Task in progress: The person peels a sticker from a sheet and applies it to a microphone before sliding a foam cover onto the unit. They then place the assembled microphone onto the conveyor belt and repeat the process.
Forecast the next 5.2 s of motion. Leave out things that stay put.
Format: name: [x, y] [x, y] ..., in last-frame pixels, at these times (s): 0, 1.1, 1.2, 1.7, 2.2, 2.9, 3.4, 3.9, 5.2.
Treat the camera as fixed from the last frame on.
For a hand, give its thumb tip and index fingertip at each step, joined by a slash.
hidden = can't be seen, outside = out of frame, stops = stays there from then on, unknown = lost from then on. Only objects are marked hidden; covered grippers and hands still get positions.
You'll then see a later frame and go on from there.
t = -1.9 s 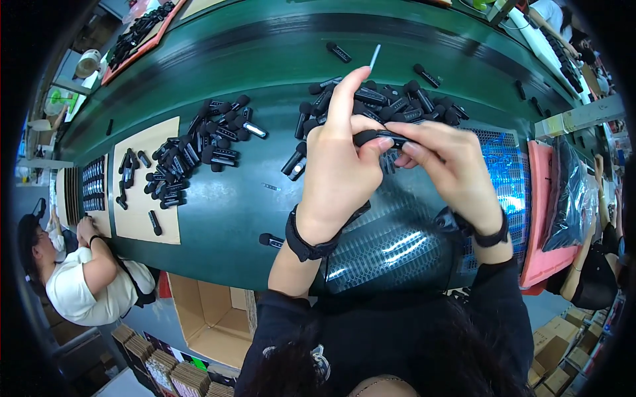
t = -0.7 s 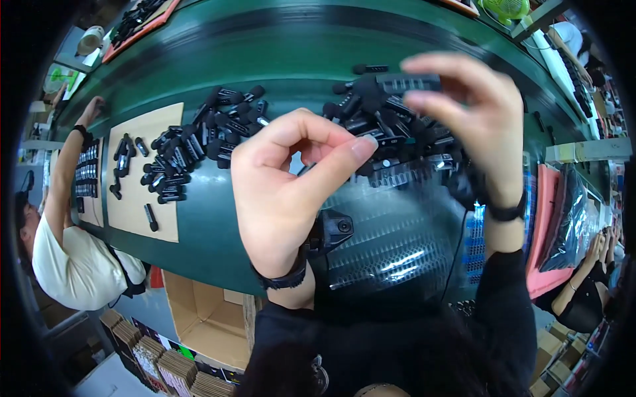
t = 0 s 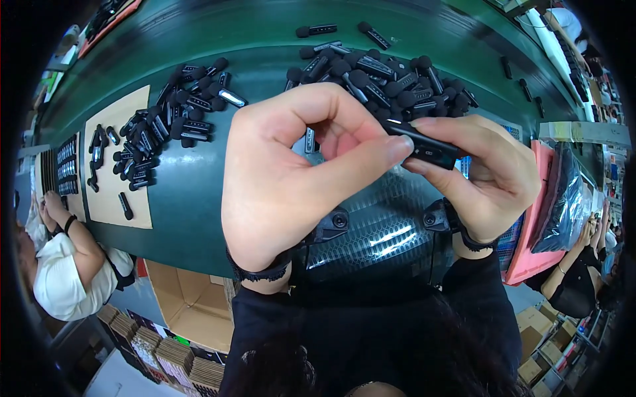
black microphone with foam cover: [418, 143] [417, 126] [414, 123] [379, 83] [350, 29] hidden hidden [241, 61] [241, 61]
black microphone with foam cover: [374, 36] [374, 36] [374, 36] [374, 36] [374, 36] [374, 36] [215, 32] outside [453, 179]
left hand: [386, 154]/[373, 150] [396, 137]/[385, 119] [408, 139]/[400, 120] [376, 84]/[367, 78] [148, 181]/[141, 160] [246, 165]/[236, 161] [243, 163]/[239, 156] [243, 160]/[241, 155] [243, 161]/[237, 160]
right hand: [415, 170]/[428, 124] [432, 149]/[441, 109] [431, 145]/[438, 103] [424, 82]/[401, 63] [363, 17]/[359, 18] [274, 25]/[286, 14] [253, 46]/[264, 35] [307, 16]/[310, 1] [431, 175]/[431, 157]

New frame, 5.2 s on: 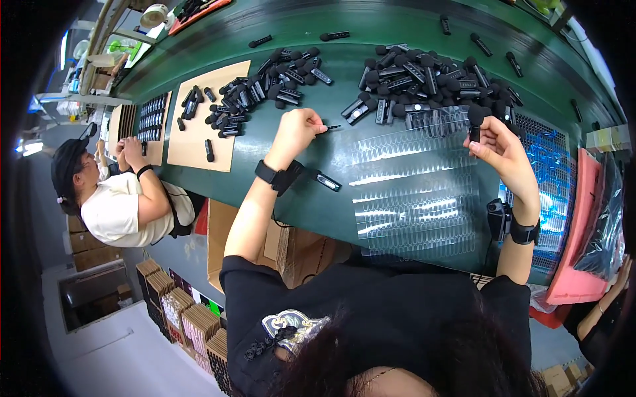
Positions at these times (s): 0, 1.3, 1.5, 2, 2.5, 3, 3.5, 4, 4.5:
black microphone with foam cover: [476, 125] [514, 182] [515, 183] [510, 167] [508, 141] [366, 6] [295, 20] stops
black microphone with foam cover: hidden [398, 13] [398, 13] [398, 13] [398, 13] [398, 13] [398, 13] [386, 14] [381, 42]
black microphone with foam cover: hidden [438, 25] [438, 25] [438, 25] [438, 25] [438, 25] [438, 25] [424, 18] [480, 64]
left hand: [323, 128]/[318, 126] [485, 179]/[491, 167] [486, 180]/[492, 168] [473, 162]/[470, 144] [478, 137]/[477, 130] [362, 10]/[352, 14] [349, 11]/[344, 9] [383, 18]/[368, 24] [373, 55]/[369, 48]
right hand: [472, 145]/[472, 132] [495, 195]/[511, 162] [494, 197]/[510, 161] [500, 192]/[513, 157] [494, 161]/[500, 135] [463, 41]/[464, 34] [429, 36]/[449, 44] [417, 40]/[429, 46] [468, 82]/[481, 86]

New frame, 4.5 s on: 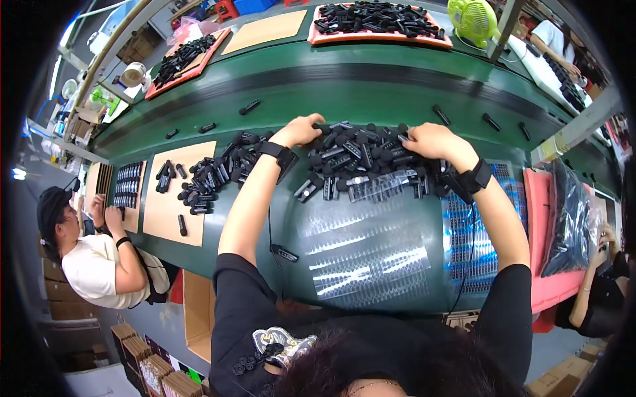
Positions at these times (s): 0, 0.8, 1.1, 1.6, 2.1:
blue film strips: [487, 198] [477, 183] [478, 178] [503, 220] [456, 276]
clear plastic backing sheet: [373, 283] [380, 288] [383, 308] [384, 303] [389, 298]
left hand: [322, 131]/[319, 124] [351, 321]/[359, 295] [342, 309]/[346, 296] [331, 309]/[335, 306] [349, 311]/[353, 282]
right hand: [407, 144]/[419, 143] [490, 183]/[497, 166] [483, 179]/[485, 171] [501, 221]/[503, 206] [466, 275]/[467, 268]

